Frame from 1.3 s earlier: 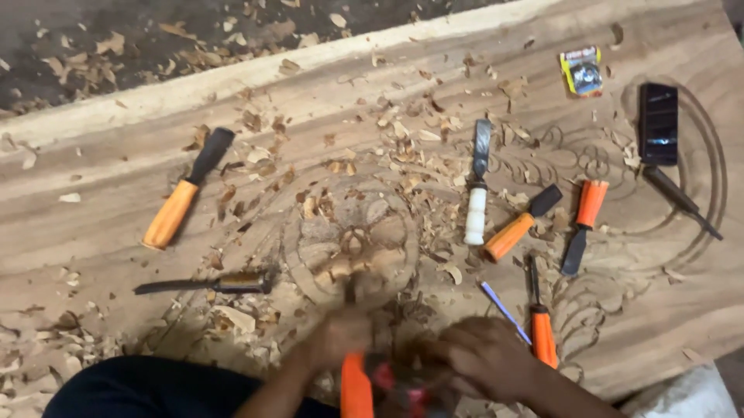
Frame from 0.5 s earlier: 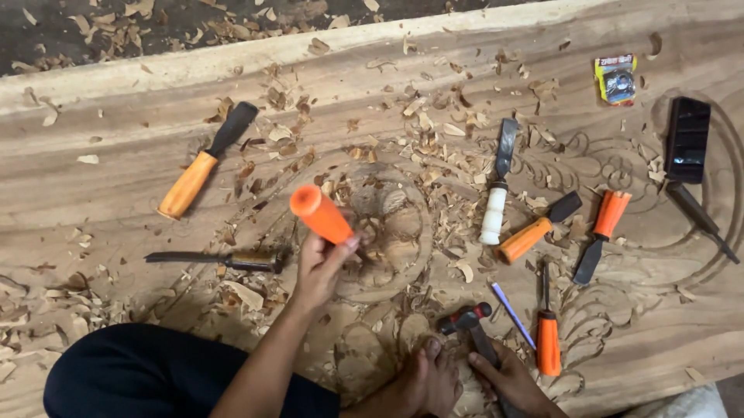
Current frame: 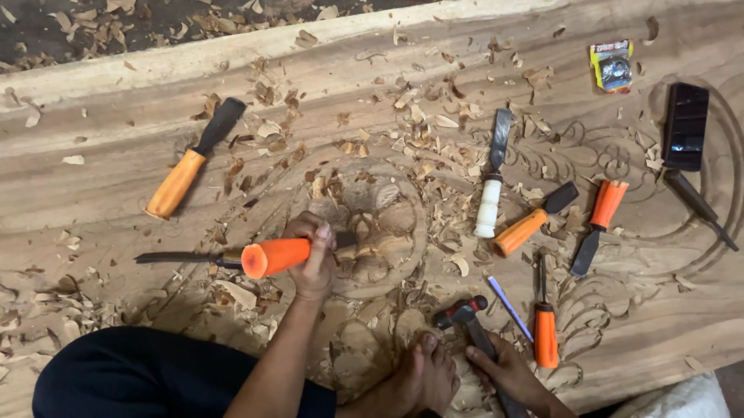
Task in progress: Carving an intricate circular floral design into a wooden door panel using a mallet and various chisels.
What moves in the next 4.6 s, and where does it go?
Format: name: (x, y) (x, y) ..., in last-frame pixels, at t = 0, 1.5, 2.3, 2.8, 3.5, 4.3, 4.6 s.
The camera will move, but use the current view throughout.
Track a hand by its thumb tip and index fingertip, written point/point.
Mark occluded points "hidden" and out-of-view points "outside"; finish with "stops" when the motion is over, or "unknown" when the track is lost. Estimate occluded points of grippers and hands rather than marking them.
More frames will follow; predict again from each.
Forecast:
red ball-peen hammer with wooden handle: (477, 337) (485, 413) (493, 400) outside outside stops
wide gouge with bright orange handle: (296, 251) (361, 304) (123, 216) (93, 189) (93, 156) (91, 178) (91, 178)
left hand: (326, 230)/(315, 237) (396, 289)/(382, 287) (147, 218)/(142, 206) (345, 295)/(356, 296) (110, 166)/(105, 159) (361, 342)/(370, 334) (354, 258)/(357, 247)
right hand: (469, 351)/(467, 350) (461, 358)/(462, 342) (492, 407)/(510, 383) (497, 401)/(517, 383) outside (409, 300)/(411, 274) (374, 304)/(399, 254)

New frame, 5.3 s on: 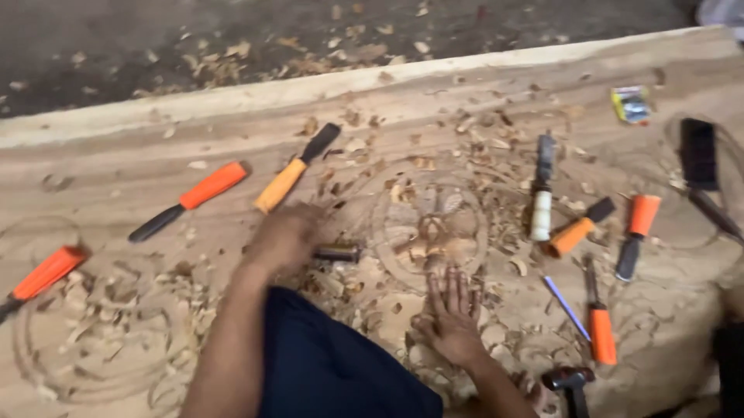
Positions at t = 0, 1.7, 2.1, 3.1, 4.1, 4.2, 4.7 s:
red ball-peen hammer with wooden handle: (572, 390) hidden (546, 268) (642, 322) (499, 173) (487, 156) (340, 195)
wide gouge with bright orange handle: (192, 200) (485, 279) (483, 273) (512, 299) (350, 235) (350, 233) hidden
left hand: (323, 238)/(323, 217) (485, 285)/(492, 266) (486, 279)/(491, 256) (505, 294)/(505, 273) (352, 222)/(351, 227) (354, 221)/(354, 228) (374, 216)/(375, 223)

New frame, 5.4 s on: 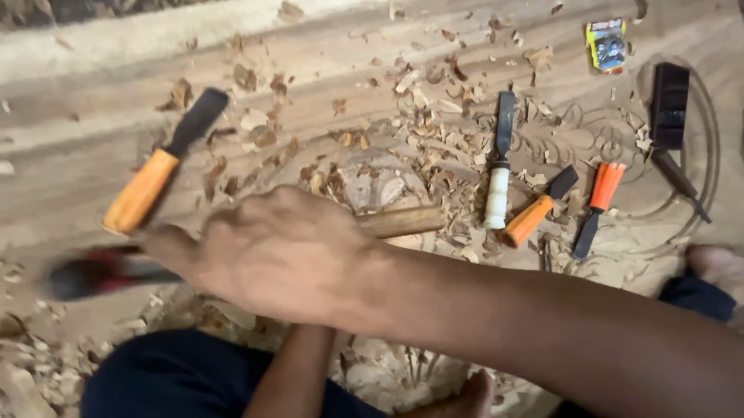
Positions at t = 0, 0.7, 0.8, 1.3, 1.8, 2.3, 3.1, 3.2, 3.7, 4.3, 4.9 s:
red ball-peen hammer with wooden handle: (198, 258) (249, 249) (258, 258) (453, 326) (446, 337) (464, 333) (369, 365) (358, 361) (275, 338) (281, 350) (315, 352)
wide gouge with bright orange handle: hidden (262, 229) (265, 231) (262, 212) (268, 287) (277, 284) (303, 268) (297, 271) (242, 318) (259, 309) (318, 354)
left hand: (303, 247)/(310, 253) (299, 210)/(314, 219) (299, 211)/(315, 220) (285, 189)/(277, 196) (271, 263)/(271, 267) (278, 262)/(278, 267) (328, 304)/(338, 295) (327, 303)/(336, 295) (316, 303)/(323, 296) (304, 290)/(309, 287) (299, 261)/(306, 263)
right hand: (403, 195)/(288, 242) (362, 161)/(311, 231) (352, 194)/(268, 240) (432, 329)/(432, 315) (425, 341)/(424, 331) (441, 341)/(447, 331) (392, 378)/(387, 288) (381, 346)/(379, 291) (213, 346)/(251, 322) outside/(284, 360) (301, 347)/(339, 323)

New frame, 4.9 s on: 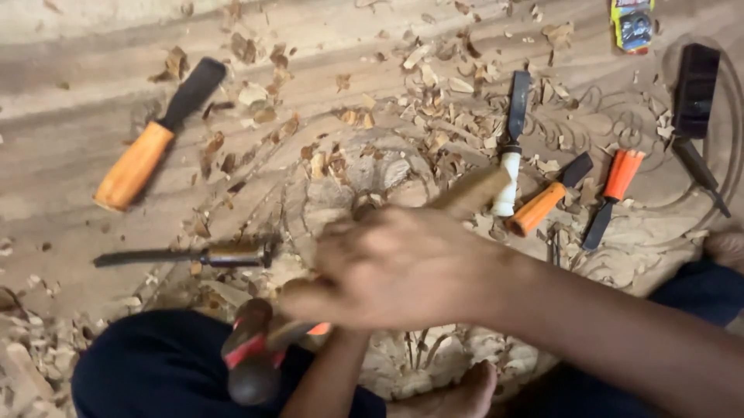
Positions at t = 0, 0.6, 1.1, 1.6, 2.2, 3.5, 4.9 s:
red ball-peen hammer with wooden handle: (320, 308) (457, 321) (465, 318) (529, 308) (556, 249) (551, 256) (434, 310)
wide gouge with bright orange handle: (325, 316) (269, 210) (441, 239) (453, 218) (454, 207) (443, 214) (238, 156)
narrow chisel with orange handle: (555, 255) (555, 255) (555, 255) (555, 255) hidden hidden (562, 284)
left hand: (306, 224)/(314, 227) (307, 198)/(277, 183) (451, 230)/(446, 211) (456, 220)/(460, 196) (450, 209)/(458, 179) (445, 216)/(445, 189) (258, 160)/(244, 136)
right hand: (306, 302)/(345, 281) (441, 327)/(438, 317) (452, 329)/(449, 313) (511, 317)/(510, 305) (533, 237)/(546, 241) (518, 243)/(538, 240) (547, 301)/(571, 289)

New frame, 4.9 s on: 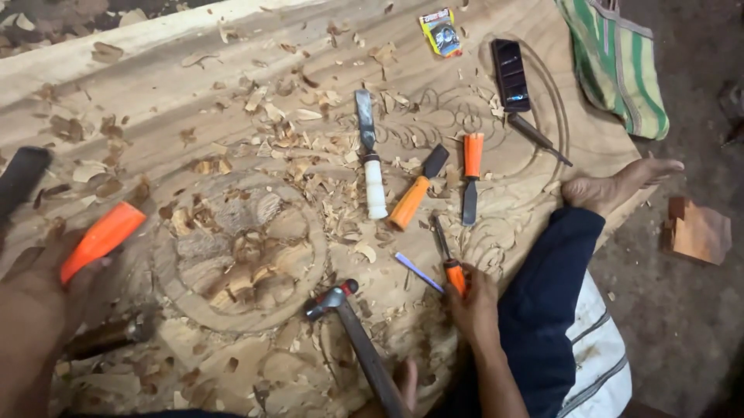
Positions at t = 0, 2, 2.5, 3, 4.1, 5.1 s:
red ball-peen hammer with wooden handle: (355, 334) (358, 325) (361, 328) (369, 324) (254, 141) (363, 257)
gouge with bright orange round-ended handle: hidden hidden (225, 205) (211, 197) (221, 195) (170, 219)
narrow chisel with orange handle: (451, 265) (435, 255) stops
right hand: (451, 284)/(467, 266) (359, 346)/(364, 307) (348, 349)/(346, 329) (357, 347)/(350, 315) (243, 161)/(255, 141) (345, 259)/(348, 255)

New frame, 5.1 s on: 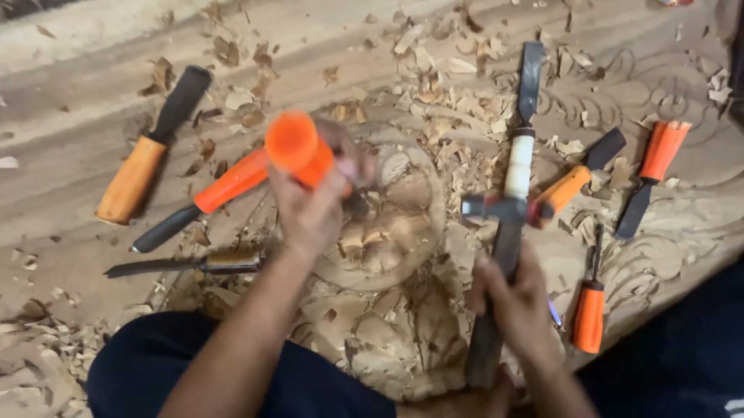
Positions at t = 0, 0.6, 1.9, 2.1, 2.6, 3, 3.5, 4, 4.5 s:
red ball-peen hammer with wooden handle: (502, 258) (492, 296) (511, 304) (511, 303) (511, 302) (452, 340) (573, 399) (468, 334) (561, 328)
gouge with bright orange round-ended handle: (314, 165) (314, 193) (325, 154) (354, 165) (366, 175) (389, 254) (358, 228) (339, 242) (384, 205)
left hand: (326, 155)/(325, 143) (331, 182)/(320, 177) (342, 126)/(342, 128) (374, 144)/(371, 152) (395, 169)/(391, 176) (416, 236)/(399, 243) (398, 224)/(388, 228) (386, 242)/(374, 244) (411, 225)/(408, 202)
right hand: (482, 256)/(486, 250) (473, 296)/(475, 283) (489, 307)/(493, 291) (487, 307)/(492, 291) (488, 310)/(493, 292) (474, 343)/(485, 312) (512, 381)/(531, 377) (455, 334)/(464, 314) (520, 330)/(524, 320)

